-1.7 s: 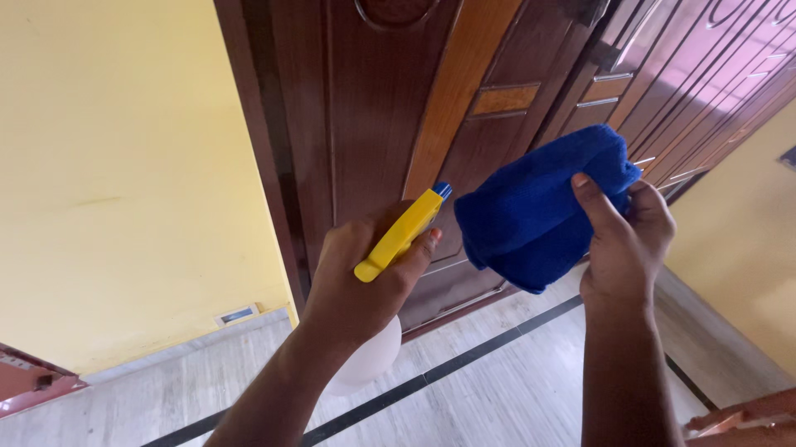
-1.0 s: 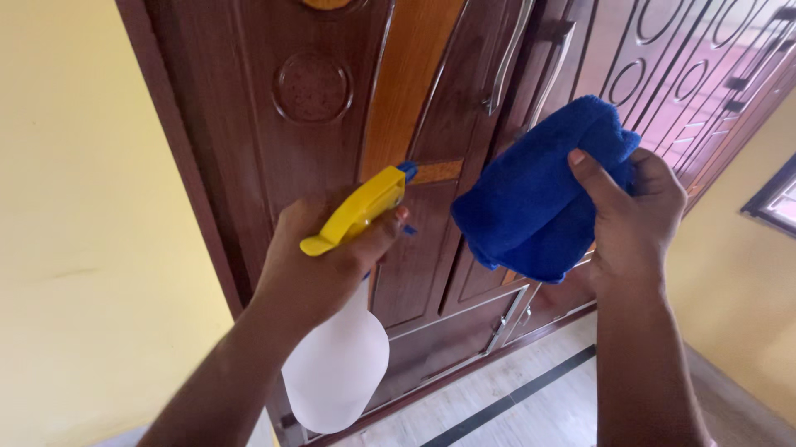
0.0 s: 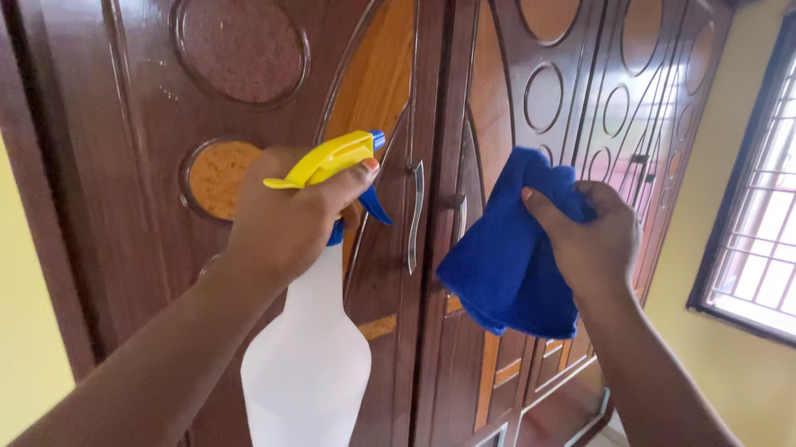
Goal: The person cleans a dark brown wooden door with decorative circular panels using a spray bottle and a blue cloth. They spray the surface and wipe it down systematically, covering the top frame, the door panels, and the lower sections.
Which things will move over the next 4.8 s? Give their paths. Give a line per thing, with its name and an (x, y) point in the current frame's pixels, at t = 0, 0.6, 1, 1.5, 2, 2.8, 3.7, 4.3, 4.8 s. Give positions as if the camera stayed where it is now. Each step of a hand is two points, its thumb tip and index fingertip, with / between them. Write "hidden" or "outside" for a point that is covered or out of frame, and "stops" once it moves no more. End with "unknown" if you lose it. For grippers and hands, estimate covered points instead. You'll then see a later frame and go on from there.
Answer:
white spray bottle with yellow nozzle: (313, 310) (342, 254) (350, 222) (327, 179) (179, 116) outside outside outside outside
blue cloth: (516, 251) (516, 215) (504, 201) (470, 152) (340, 80) outside outside outside outside
left hand: (366, 166)/(364, 183) (397, 127)/(394, 154) (402, 83)/(399, 101) (386, 16)/(379, 44) outside outside outside outside outside
right hand: (528, 195)/(559, 197) (531, 171)/(570, 156) (526, 154)/(585, 103) (502, 75)/(496, 57) outside outside outside outside outside

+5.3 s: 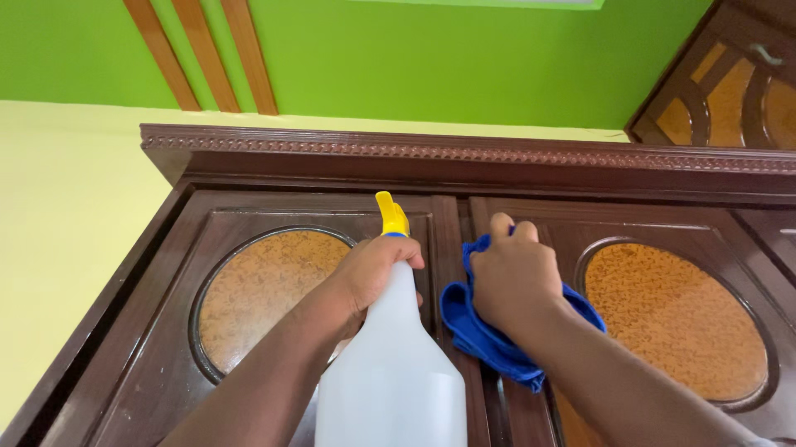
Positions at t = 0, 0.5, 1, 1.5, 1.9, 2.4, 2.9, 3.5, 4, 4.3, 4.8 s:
white spray bottle with yellow nozzle: (393, 341) (387, 340) (372, 336) (370, 341) (373, 338) (375, 335) (387, 325) (381, 311) (397, 325) (391, 333) (405, 351)
blue cloth: (500, 323) (503, 330) (521, 334) (499, 304) (480, 309) (472, 295) (485, 254) (485, 232) (493, 254) (488, 268) (484, 302)
left hand: (415, 256)/(417, 267) (407, 254)/(410, 267) (396, 258)/(400, 273) (394, 266)/(395, 279) (395, 259)/(398, 274) (400, 259)/(402, 275) (417, 248)/(417, 268) (417, 254)/(417, 248) (426, 248)/(424, 268) (416, 259)/(417, 277) (432, 275)/(433, 296)
right hand: (485, 282)/(485, 268) (464, 270)/(467, 258) (496, 275)/(479, 253) (473, 246)/(484, 214) (462, 264)/(468, 234) (455, 244)/(466, 217) (466, 217)/(473, 194) (465, 196)/(479, 182) (482, 223)/(479, 202) (440, 235)/(478, 217) (448, 276)/(472, 247)

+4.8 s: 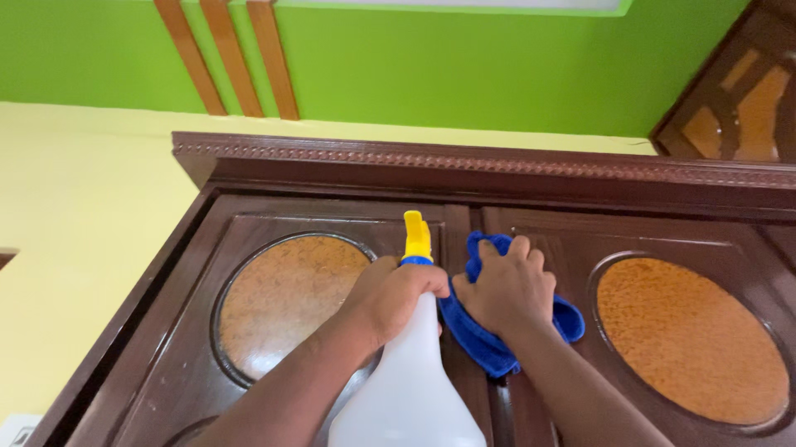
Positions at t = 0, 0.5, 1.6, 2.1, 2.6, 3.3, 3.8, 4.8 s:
white spray bottle with yellow nozzle: (410, 356) (398, 381) outside outside outside outside outside outside
blue cloth: (495, 308) (489, 320) (499, 364) (511, 411) (520, 437) outside outside (479, 444)
left hand: (439, 281)/(441, 301) (429, 300)/(428, 317) (404, 354)/(402, 375) (400, 392)/(400, 416) (399, 436)/outside outside outside outside
right hand: (459, 280)/(485, 251) (447, 294)/(473, 263) (461, 337)/(483, 297) (476, 382)/(496, 334) (482, 413)/(503, 356) outside outside (449, 410)/(462, 358)

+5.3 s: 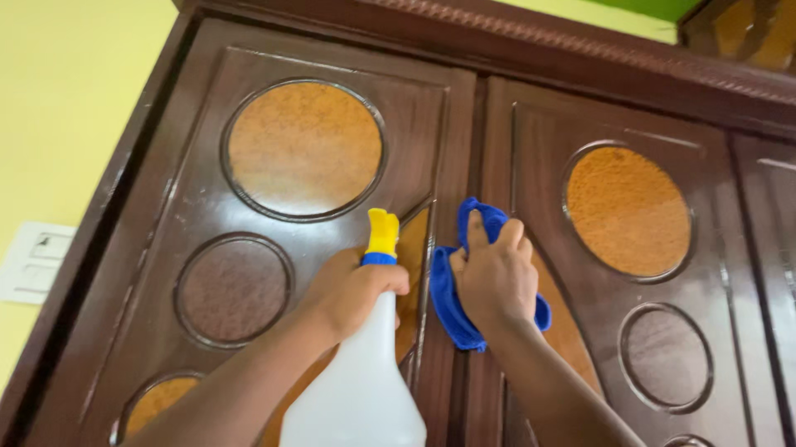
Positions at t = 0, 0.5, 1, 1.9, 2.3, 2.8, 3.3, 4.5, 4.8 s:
white spray bottle with yellow nozzle: (364, 351) (408, 407) (463, 422) outside outside outside outside outside (548, 420)
blue cloth: (475, 276) (512, 325) (547, 348) (600, 384) (621, 422) (633, 444) outside (623, 438) (608, 397)
left hand: (401, 280)/(395, 292) (443, 305)/(435, 320) (492, 333)/(483, 345) (545, 365)/(535, 370) (557, 382)/(547, 382) (568, 389)/(557, 396) (575, 393)/(559, 393) (583, 367)/(564, 358) (569, 331)/(553, 329)
right hand: (457, 255)/(475, 214) (493, 304)/(509, 260) (525, 331)/(538, 286) (563, 392)/(575, 322) (594, 430)/(585, 349) outside/(601, 374) outside/(605, 388) outside/(603, 377) (594, 412)/(598, 344)

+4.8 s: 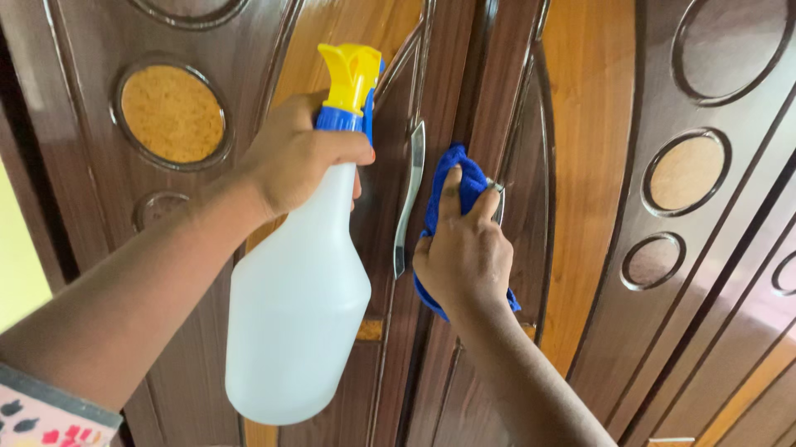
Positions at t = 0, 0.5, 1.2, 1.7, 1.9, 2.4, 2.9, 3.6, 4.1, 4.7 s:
white spray bottle with yellow nozzle: (311, 255) (312, 260) (274, 330) (277, 425) (276, 436) outside outside outside outside outside
blue cloth: (456, 230) (457, 230) (445, 304) (443, 366) (443, 380) (430, 399) (434, 422) outside (446, 374) (447, 406)
left hand: (368, 148)/(361, 145) (366, 163)/(362, 156) (333, 229)/(337, 210) (340, 321)/(337, 302) (338, 341)/(333, 330) (333, 377)/(330, 369) (350, 413)/(336, 424) outside outside outside/(338, 429)
right hand: (436, 244)/(466, 170) (438, 246)/(465, 173) (422, 319)/(450, 248) (415, 389)/(447, 317) (419, 404)/(449, 331) (409, 425)/(446, 364) outside/(451, 395) outside/(463, 429) (441, 379)/(465, 331) (430, 420)/(466, 375)

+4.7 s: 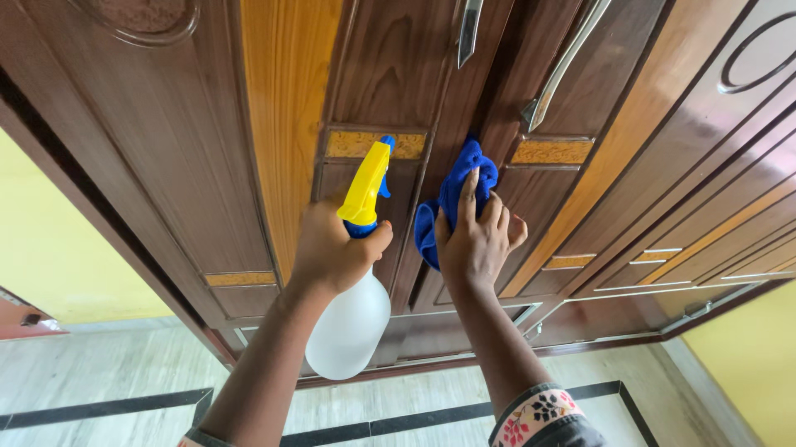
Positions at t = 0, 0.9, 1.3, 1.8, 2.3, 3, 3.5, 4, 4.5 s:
white spray bottle with yellow nozzle: (352, 276) (365, 267) (372, 270) (386, 278) (380, 291) (381, 299) (374, 326) (376, 330) (381, 325)
blue cloth: (456, 199) (437, 261) (439, 295) (436, 303) (434, 317) (438, 331) (444, 346) (459, 345) (459, 336)
left hand: (385, 224)/(378, 213) (396, 223)/(387, 199) (403, 228)/(389, 206) (410, 238)/(405, 205) (406, 256)/(400, 223) (400, 291)/(380, 240) (397, 321)/(374, 268) (395, 334)/(370, 276) (399, 329)/(372, 276)
right hand: (440, 212)/(475, 171) (430, 259)/(450, 231) (437, 285)/(449, 260) (431, 288)/(441, 270) (431, 300)/(437, 287) (431, 313)/(440, 305) (433, 328)/(439, 319) (448, 321)/(449, 311) (450, 318)/(446, 302)

